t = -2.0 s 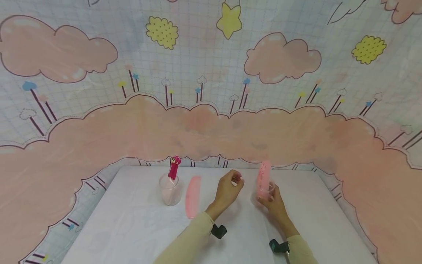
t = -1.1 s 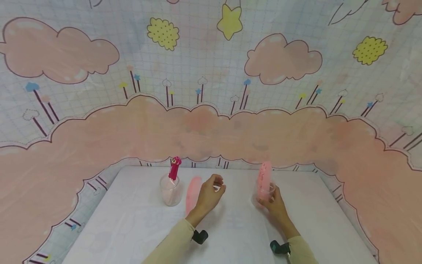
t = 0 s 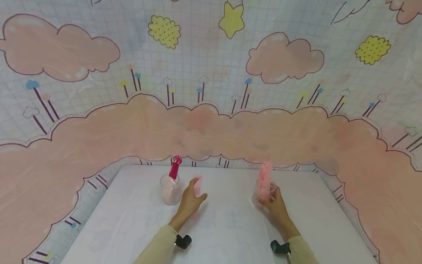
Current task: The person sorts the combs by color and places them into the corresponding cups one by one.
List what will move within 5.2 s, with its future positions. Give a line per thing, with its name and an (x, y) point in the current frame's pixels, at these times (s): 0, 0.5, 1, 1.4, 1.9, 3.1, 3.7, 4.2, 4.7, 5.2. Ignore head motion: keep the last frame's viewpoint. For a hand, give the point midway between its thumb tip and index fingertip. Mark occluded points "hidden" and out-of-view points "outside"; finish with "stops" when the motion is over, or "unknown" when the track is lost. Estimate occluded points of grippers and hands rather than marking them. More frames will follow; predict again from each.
plain pink comb: (196, 194) (196, 194) (198, 193) (201, 197) (202, 198) (203, 202) (208, 198) (211, 192) (216, 187) (225, 180)
left hand: (198, 185) (197, 185) (198, 186) (197, 188) (198, 190) (200, 190) (203, 186) (206, 183) (211, 178) (219, 173)

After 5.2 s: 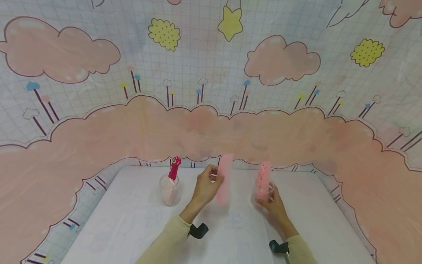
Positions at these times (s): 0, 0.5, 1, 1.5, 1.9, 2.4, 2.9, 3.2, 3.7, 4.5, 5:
plain pink comb: (224, 180) (235, 174) (245, 169) (255, 167) (259, 165) (263, 166) (263, 170) (264, 173) (264, 176) (265, 179) (265, 180)
left hand: (218, 174) (228, 169) (238, 165) (246, 163) (251, 161) (255, 162) (256, 165) (257, 168) (257, 171) (258, 175) (257, 179)

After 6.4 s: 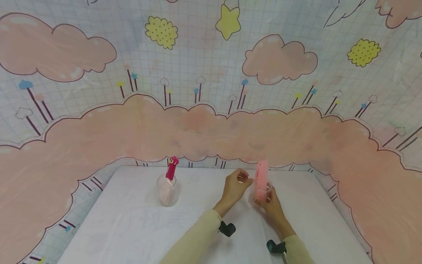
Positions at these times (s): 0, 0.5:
left hand: (246, 178) (237, 180)

